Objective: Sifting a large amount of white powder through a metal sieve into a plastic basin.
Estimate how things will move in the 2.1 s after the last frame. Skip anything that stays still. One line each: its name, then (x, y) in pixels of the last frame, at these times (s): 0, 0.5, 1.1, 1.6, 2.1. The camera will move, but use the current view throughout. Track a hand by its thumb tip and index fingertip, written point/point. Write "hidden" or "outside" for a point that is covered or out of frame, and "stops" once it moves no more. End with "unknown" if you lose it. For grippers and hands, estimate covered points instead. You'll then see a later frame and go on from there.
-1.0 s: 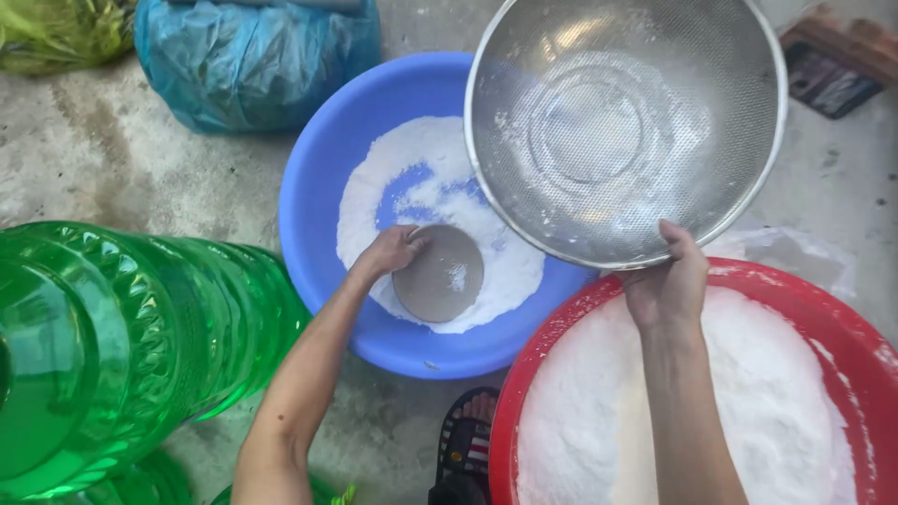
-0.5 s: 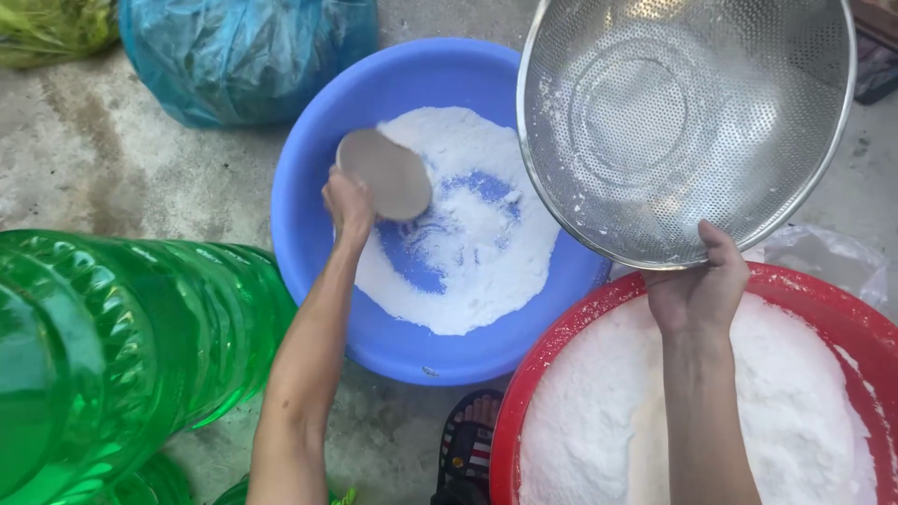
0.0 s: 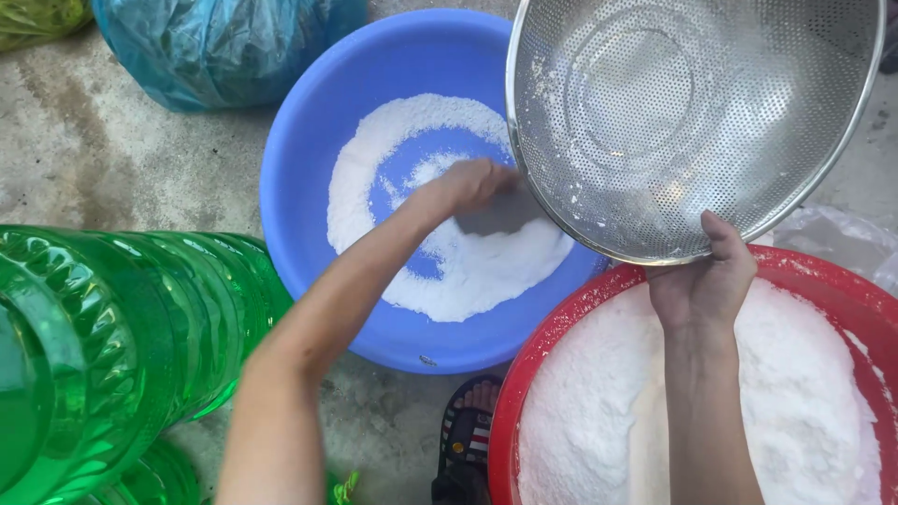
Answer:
small brown bowl: (498, 203) (390, 143) (432, 278) (443, 147) (507, 212)
round metal sieve: (690, 95) (672, 104) (688, 104) (721, 102) (719, 104)
left hand: (498, 179)/(520, 174) (406, 132)/(422, 127) (426, 243)/(425, 243) (417, 130)/(417, 132) (473, 201)/(472, 196)
right hand: (714, 219)/(689, 194) (710, 220)/(692, 192) (716, 221)/(695, 189) (733, 225)/(711, 197) (735, 223)/(710, 192)

